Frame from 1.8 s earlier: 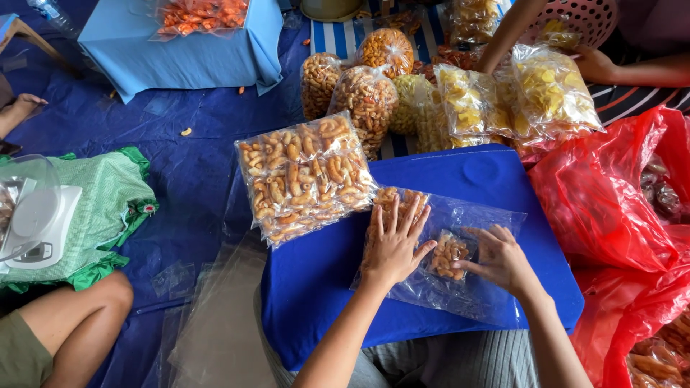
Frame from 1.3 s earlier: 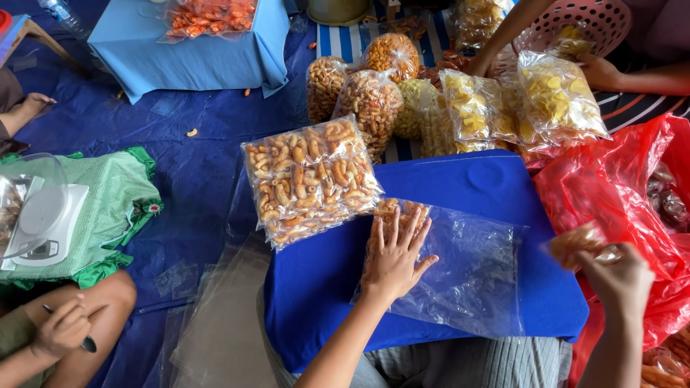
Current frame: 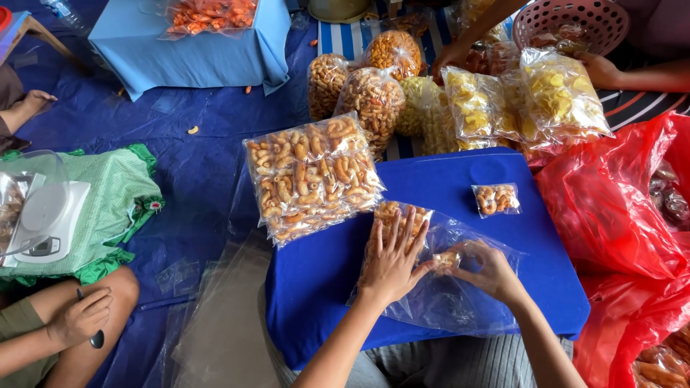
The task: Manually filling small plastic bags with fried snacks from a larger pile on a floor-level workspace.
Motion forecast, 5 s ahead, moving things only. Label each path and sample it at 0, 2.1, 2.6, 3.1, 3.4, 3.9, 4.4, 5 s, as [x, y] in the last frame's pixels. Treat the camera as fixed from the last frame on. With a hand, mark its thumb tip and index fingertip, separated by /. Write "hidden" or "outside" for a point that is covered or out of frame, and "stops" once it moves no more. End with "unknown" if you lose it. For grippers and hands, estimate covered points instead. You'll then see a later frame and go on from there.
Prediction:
large clear plastic bag of snack packets: [437, 266] [434, 269] [436, 270] [436, 271] [436, 267] [440, 243] stops
small packet of fried snacks: hidden hidden hidden hidden [559, 271] [486, 261] [454, 258] [436, 260]
left hand: [439, 263]/[428, 220] [438, 289]/[417, 238] [438, 289]/[417, 238] [439, 289]/[417, 238] [439, 287]/[419, 235] [442, 266]/[431, 216] [440, 273]/[409, 213] [435, 282]/[408, 234]
right hand: [447, 273]/[449, 250] [636, 290]/[634, 287] unknown

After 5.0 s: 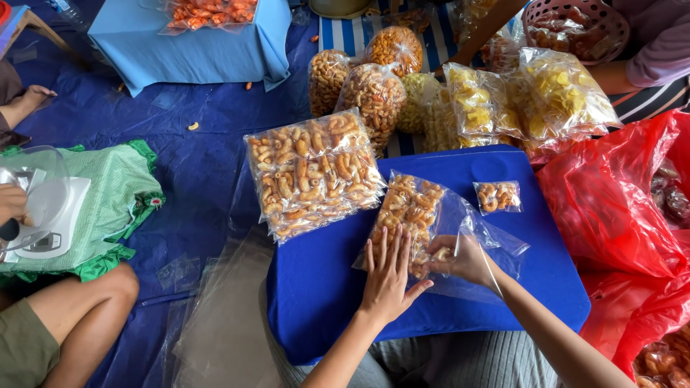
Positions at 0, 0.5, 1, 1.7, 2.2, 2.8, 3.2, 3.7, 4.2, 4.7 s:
small packet of fried snacks: [437, 259] [434, 253] [440, 265] [426, 272] [420, 274] [412, 277] [410, 278] [409, 278] hidden hidden
left hand: [435, 281]/[408, 232] [434, 288]/[414, 237] [435, 290]/[411, 236] [430, 291]/[418, 249] [429, 289]/[430, 253] [412, 248]/[414, 215] [421, 239]/[422, 205] [420, 237]/[422, 203] [420, 262]/[421, 227] [420, 262]/[421, 227]
right hand: [424, 268]/[428, 256] [417, 256]/[425, 251] [446, 274]/[435, 261] [426, 278]/[425, 269] [422, 271]/[418, 266] [434, 268]/[442, 257] [418, 284]/[425, 262] [421, 275]/[432, 268] [423, 261]/[426, 254] [423, 262]/[427, 256]

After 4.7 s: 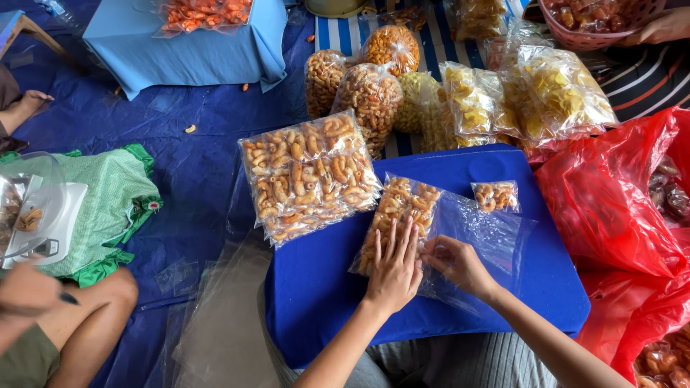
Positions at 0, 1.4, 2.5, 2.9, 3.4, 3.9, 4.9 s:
large clear plastic bag of snack packets: [440, 241] [442, 262] stops
left hand: [418, 262]/[418, 227] [431, 285]/[422, 246] [426, 251]/[424, 216] [426, 253]/[425, 216] [425, 254]/[424, 216] [424, 252]/[423, 216] [436, 310]/[417, 244]
right hand: [420, 262]/[424, 256] [434, 296]/[422, 289] [430, 277]/[433, 262] [426, 276]/[430, 245] [423, 276]/[431, 226] [432, 283]/[437, 266] [432, 305]/[430, 300]

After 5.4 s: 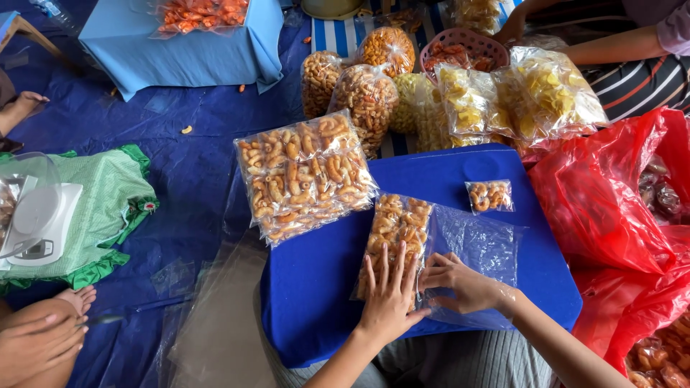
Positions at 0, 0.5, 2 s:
right hand: [430, 302]/[418, 296] [429, 301]/[413, 298] [431, 249]/[421, 230]

